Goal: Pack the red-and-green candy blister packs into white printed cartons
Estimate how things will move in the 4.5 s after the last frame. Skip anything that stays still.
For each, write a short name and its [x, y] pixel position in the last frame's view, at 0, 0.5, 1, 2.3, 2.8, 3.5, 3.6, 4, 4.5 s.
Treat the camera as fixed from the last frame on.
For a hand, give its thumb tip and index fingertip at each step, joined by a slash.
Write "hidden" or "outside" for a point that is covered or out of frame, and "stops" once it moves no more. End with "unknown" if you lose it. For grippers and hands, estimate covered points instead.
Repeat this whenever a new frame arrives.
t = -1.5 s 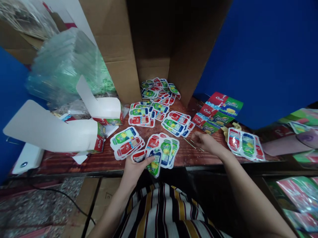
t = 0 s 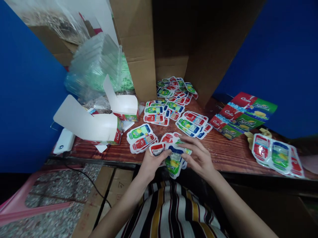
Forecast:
red-and-green candy blister pack: [168, 157] [172, 149] [172, 149] [282, 156] [272, 153] stops
stack of red-and-green candy packs: [172, 140] [172, 140] [172, 140] [172, 140] [172, 140] [176, 149] [176, 148] [182, 142] [181, 141]
left hand: [171, 150]/[169, 145] [173, 144]/[171, 141] [170, 147]/[169, 143] [169, 148]/[170, 147] [165, 150]/[165, 148] [168, 157]/[168, 150] [170, 156]/[166, 145] [177, 149]/[171, 140] [179, 152]/[178, 151]
right hand: [182, 154]/[177, 146] [177, 151]/[176, 142] [178, 150]/[177, 144] [288, 151]/[296, 151] [213, 141]/[212, 136] [176, 144]/[176, 139] [179, 143]/[177, 137] [188, 139]/[187, 136] [185, 145]/[187, 134]

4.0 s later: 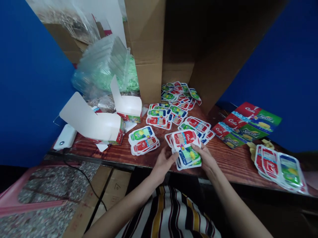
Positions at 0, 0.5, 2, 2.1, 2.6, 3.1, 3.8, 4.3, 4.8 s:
stack of red-and-green candy packs: [185, 148] [185, 147] [178, 163] [178, 163] [179, 163] [177, 162] [168, 158] [144, 142] [145, 140]
left hand: [180, 155]/[173, 145] [181, 158]/[180, 156] [170, 146]/[174, 154] [167, 143]/[176, 152] [177, 160]/[176, 154] [170, 163]/[171, 152] [161, 153]/[159, 146] [144, 132]/[147, 126] [143, 131]/[149, 126]
right hand: [190, 145]/[189, 142] [187, 150]/[189, 140] [174, 153]/[166, 154] [173, 155]/[162, 152] [172, 155]/[171, 132] [177, 158]/[171, 132] [170, 149]/[170, 141] [145, 144]/[147, 142] [164, 131]/[165, 123]

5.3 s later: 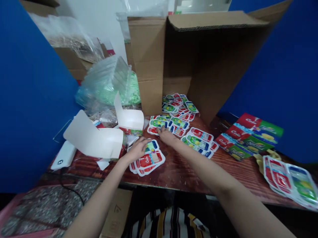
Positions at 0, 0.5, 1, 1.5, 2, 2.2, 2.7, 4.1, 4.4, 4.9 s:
stack of red-and-green candy packs: [140, 163] [140, 163] [140, 163] [140, 163] [140, 163] [140, 163] [140, 163] [140, 163] [140, 163] [145, 158]
stack of red-and-green candy packs: [160, 125] [164, 120] [193, 146] [199, 168] [204, 175] [204, 175] [191, 167] [166, 161] [149, 159] hidden
left hand: [147, 145]/[153, 140] [154, 145]/[156, 140] [188, 153]/[170, 138] [196, 174]/[192, 164] [198, 176]/[194, 169] [199, 177]/[196, 169] [194, 168]/[188, 164] [168, 168]/[165, 162] [151, 165]/[158, 165] [146, 160]/[146, 160]
right hand: [162, 135]/[158, 128] [170, 128]/[168, 120] [205, 150]/[202, 146] [206, 177]/[204, 164] [224, 194]/[213, 165] [241, 179]/[214, 161] [199, 148]/[197, 143] [170, 158]/[167, 147] [147, 155]/[142, 145] [147, 156]/[146, 150]

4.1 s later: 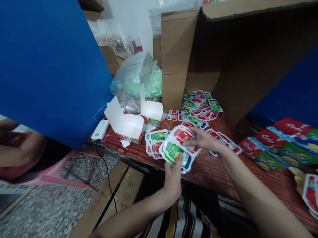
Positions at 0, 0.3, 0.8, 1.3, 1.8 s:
stack of red-and-green candy packs: [157, 143] [157, 143] [160, 144] [177, 139] [187, 141]
stack of red-and-green candy packs: [180, 148] [163, 146] hidden hidden hidden
left hand: [181, 154]/[178, 150] [164, 150]/[171, 153] [160, 146]/[160, 147] [175, 151]/[166, 140] [184, 152]/[178, 136]
right hand: [184, 146]/[182, 137] [162, 142]/[158, 133] [162, 142]/[162, 138] [180, 149]/[182, 131] [187, 152]/[191, 137]

